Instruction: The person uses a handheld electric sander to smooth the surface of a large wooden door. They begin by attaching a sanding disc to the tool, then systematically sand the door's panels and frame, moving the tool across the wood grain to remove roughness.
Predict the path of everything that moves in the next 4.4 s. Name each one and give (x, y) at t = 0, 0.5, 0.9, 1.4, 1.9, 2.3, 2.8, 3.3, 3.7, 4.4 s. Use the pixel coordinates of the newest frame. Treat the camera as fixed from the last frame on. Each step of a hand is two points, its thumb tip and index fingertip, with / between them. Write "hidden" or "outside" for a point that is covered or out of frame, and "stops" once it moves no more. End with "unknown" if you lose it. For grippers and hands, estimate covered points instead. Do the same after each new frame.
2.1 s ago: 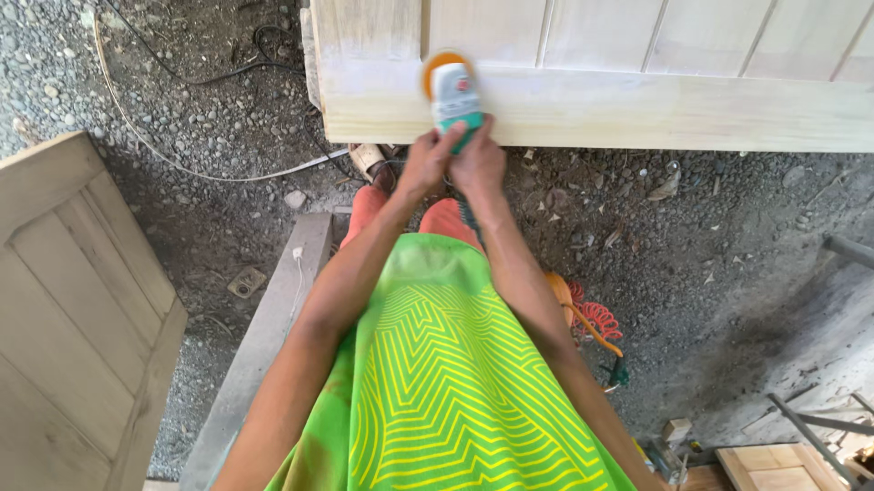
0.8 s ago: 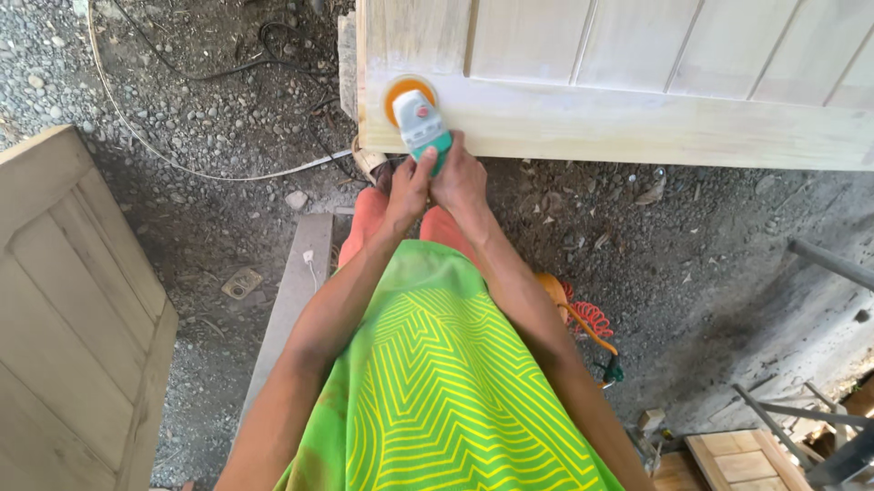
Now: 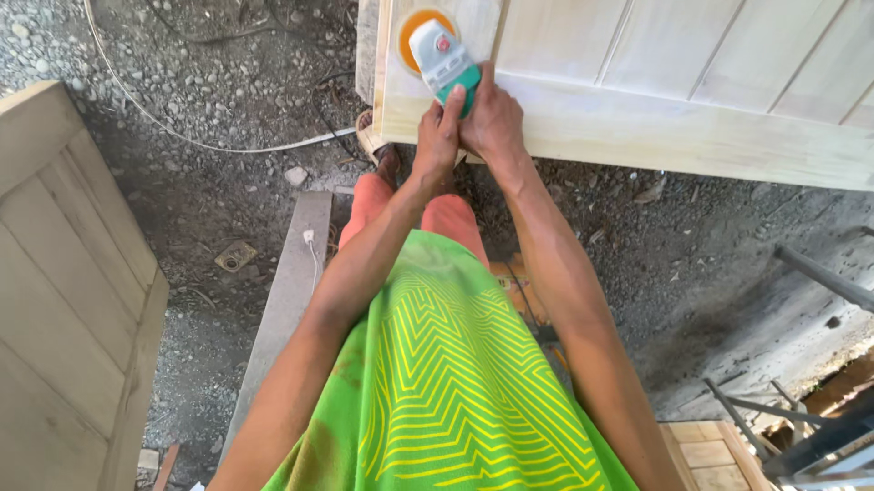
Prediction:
teal and silver electric sander with orange disc: (452, 78) (481, 110) (477, 120) (527, 140) (450, 131) (585, 154) (598, 229) (583, 194) (619, 90) (547, 13)
black sander power cord: hidden hidden hidden hidden hidden (514, 231) (460, 248) (436, 242) (473, 200) (592, 154)
left hand: (454, 97)/(466, 98) (482, 125)/(480, 128) (480, 138)/(477, 143) (531, 159)/(509, 164) (450, 152)/(452, 162) (533, 165)/(517, 143) (483, 162)/(477, 99) (444, 126)/(420, 71) (449, 184)/(457, 201) (554, 183)/(544, 178)
right hand: (451, 102)/(475, 77) (469, 129)/(500, 113) (461, 139)/(497, 126) (505, 155)/(540, 153) (446, 157)/(477, 140) (556, 171)/(607, 158) (602, 220)/(603, 210) (580, 194)/(594, 176) (623, 78)/(611, 64) (545, 46)/outside

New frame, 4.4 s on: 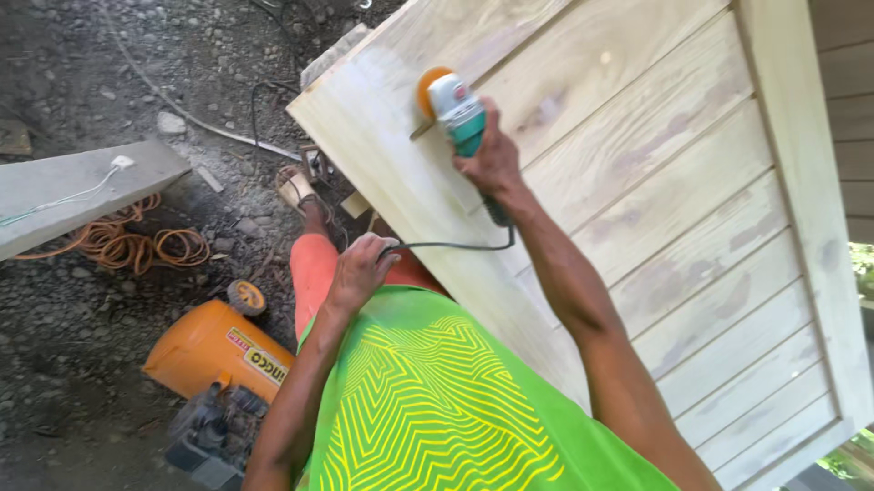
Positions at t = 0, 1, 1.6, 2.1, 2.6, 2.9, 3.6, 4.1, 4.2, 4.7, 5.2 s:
teal and silver electric sander with orange disc: (464, 125) (459, 117) (465, 101) (554, 46) (494, 82) (543, 51) (515, 89) (465, 122) (474, 120) (578, 35) (486, 16)
black sander power cord: (437, 245) (451, 199) (460, 185) (490, 173) (485, 182) (487, 181) (481, 198) (464, 195) (468, 197) (498, 175) (466, 144)
left hand: (395, 253)/(390, 243) (421, 207)/(417, 198) (428, 193)/(423, 184) (452, 193)/(450, 181) (445, 197)/(443, 185) (454, 200)/(451, 189) (448, 211)/(443, 200) (437, 203)/(431, 194) (439, 207)/(436, 196) (450, 197)/(449, 183) (425, 162)/(421, 150)
right hand: (451, 147)/(486, 94) (462, 144)/(480, 90) (466, 135)/(489, 78) (532, 70)/(571, 28) (492, 113)/(517, 58) (526, 74)/(563, 34) (505, 119)/(537, 69) (469, 156)/(492, 96) (476, 151)/(497, 97) (555, 55)/(598, 17) (480, 49)/outside

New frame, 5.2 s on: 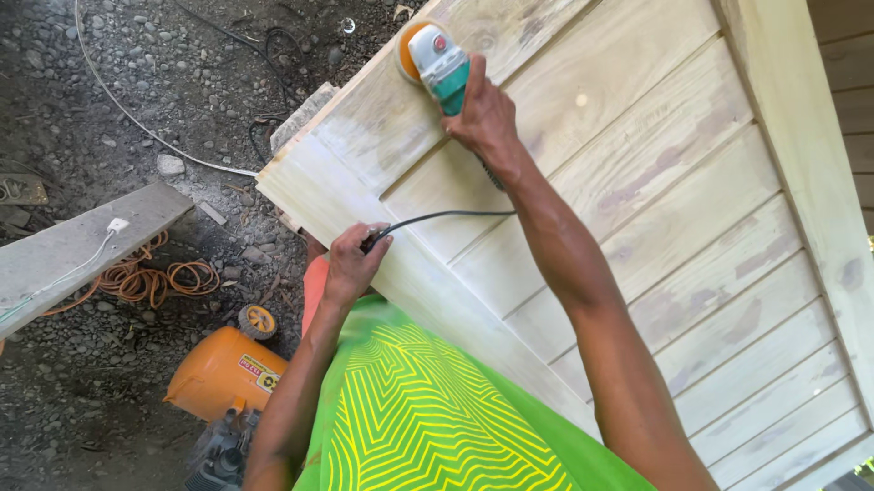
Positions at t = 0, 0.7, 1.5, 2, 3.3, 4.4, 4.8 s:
teal and silver electric sander with orange disc: (448, 79) (472, 57) (451, 181) (489, 227) (538, 210) (549, 181) (576, 143)
black sander power cord: (430, 215) (452, 232) (438, 288) (471, 309) (522, 335) (524, 325) (520, 316)
left hand: (388, 237)/(384, 224) (418, 264)/(415, 251) (396, 310)/(396, 302) (434, 316)/(433, 308) (490, 356)/(491, 343) (486, 354)/(488, 338) (482, 356)/(486, 337)
right hand: (445, 110)/(471, 59) (464, 90)/(497, 36) (446, 207)/(473, 158) (478, 249)/(510, 210) (532, 233)/(556, 195) (534, 197)/(567, 168) (556, 152)/(601, 125)

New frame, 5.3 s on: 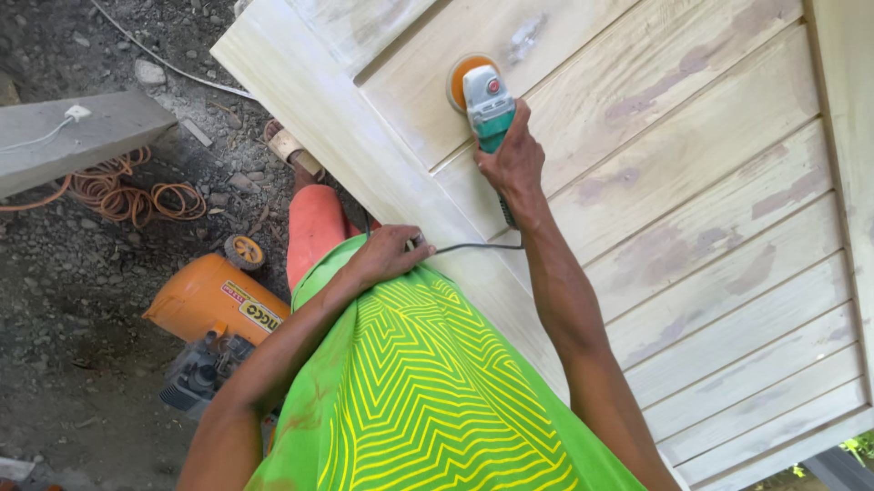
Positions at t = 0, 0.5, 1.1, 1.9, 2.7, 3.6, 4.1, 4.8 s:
teal and silver electric sander with orange disc: (493, 120) (455, 154) (449, 166) (418, 124) (451, 173) (459, 139) (424, 137) (439, 152)
black sander power cord: (467, 245) (457, 243) (454, 239) (432, 234) (447, 262) (443, 252) (433, 247) (443, 257)
left hand: (433, 247)/(419, 246) (439, 245)/(430, 237) (441, 242)/(434, 235) (411, 249)/(416, 238) (429, 277)/(432, 264) (420, 267)/(426, 252) (414, 265)/(418, 247) (421, 273)/(428, 259)
right hand: (476, 142)/(514, 99) (450, 185)/(475, 138) (436, 187)/(466, 147) (409, 151)/(434, 106) (437, 193)/(469, 159) (444, 157)/(479, 121) (415, 158)/(444, 119) (432, 178)/(457, 138)

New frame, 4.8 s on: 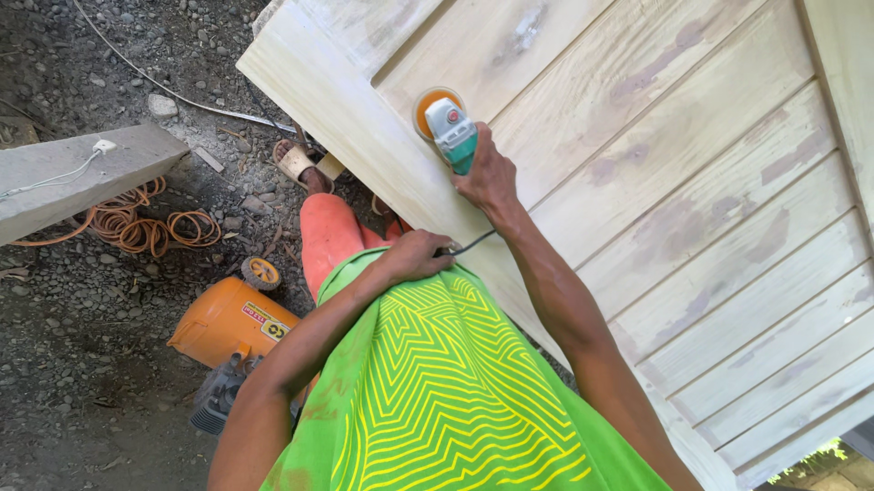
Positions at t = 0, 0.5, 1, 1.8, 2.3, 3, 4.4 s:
teal and silver electric sander with orange disc: (457, 142) (603, 151) (609, 257) (551, 246) (547, 237) (509, 192) (570, 269)
black sander power cord: (471, 244) (494, 278) (491, 345) (540, 316) (553, 291) (523, 252) (568, 312)
left hand: (452, 262)/(457, 249) (450, 299)/(450, 288) (448, 343)/(450, 334) (524, 302)/(514, 301) (544, 263)/(539, 266) (506, 215)/(509, 224) (564, 291)/(556, 291)
right hand: (453, 169)/(474, 126) (580, 157)/(627, 133) (588, 251)/(630, 231) (537, 264)/(569, 226) (537, 258)/(566, 217) (501, 213)/(523, 169) (556, 287)/(586, 253)

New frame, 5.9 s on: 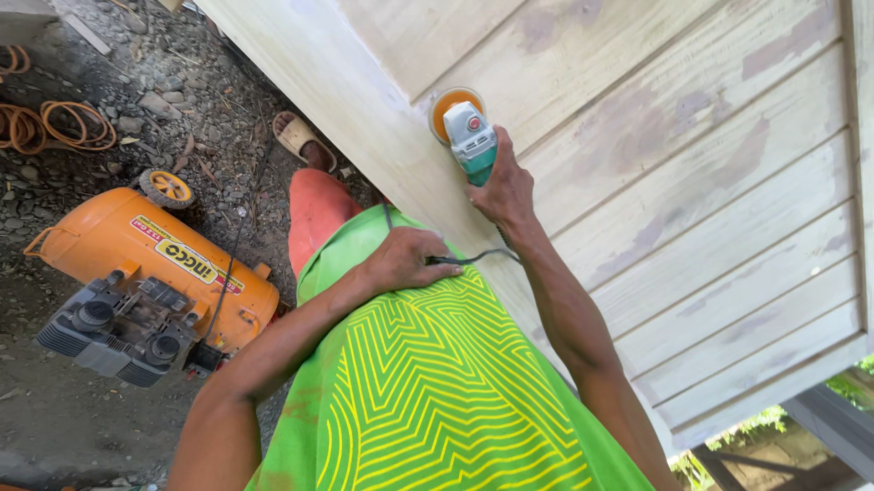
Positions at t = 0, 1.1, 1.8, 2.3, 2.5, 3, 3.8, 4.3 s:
teal and silver electric sander with orange disc: (477, 151) (472, 152) (520, 213) (505, 181) (527, 141) (575, 77) (620, 51) (553, 76)
black sander power cord: (475, 258) (472, 257) (493, 284) (490, 270) (498, 248) (522, 211) (531, 211) (522, 217)
left hand: (455, 272)/(445, 262) (445, 270)/(434, 258) (468, 279)/(459, 267) (458, 263)/(448, 250) (464, 247)/(454, 238) (483, 226)/(474, 219) (484, 234)/(475, 227) (478, 236)/(471, 230)
right hand: (469, 181)/(500, 124) (464, 180)/(495, 124) (506, 234)/(544, 196) (494, 208)/(531, 161) (513, 165)/(554, 120) (553, 99)/(606, 51) (596, 78)/(660, 29) (537, 106)/(582, 51)

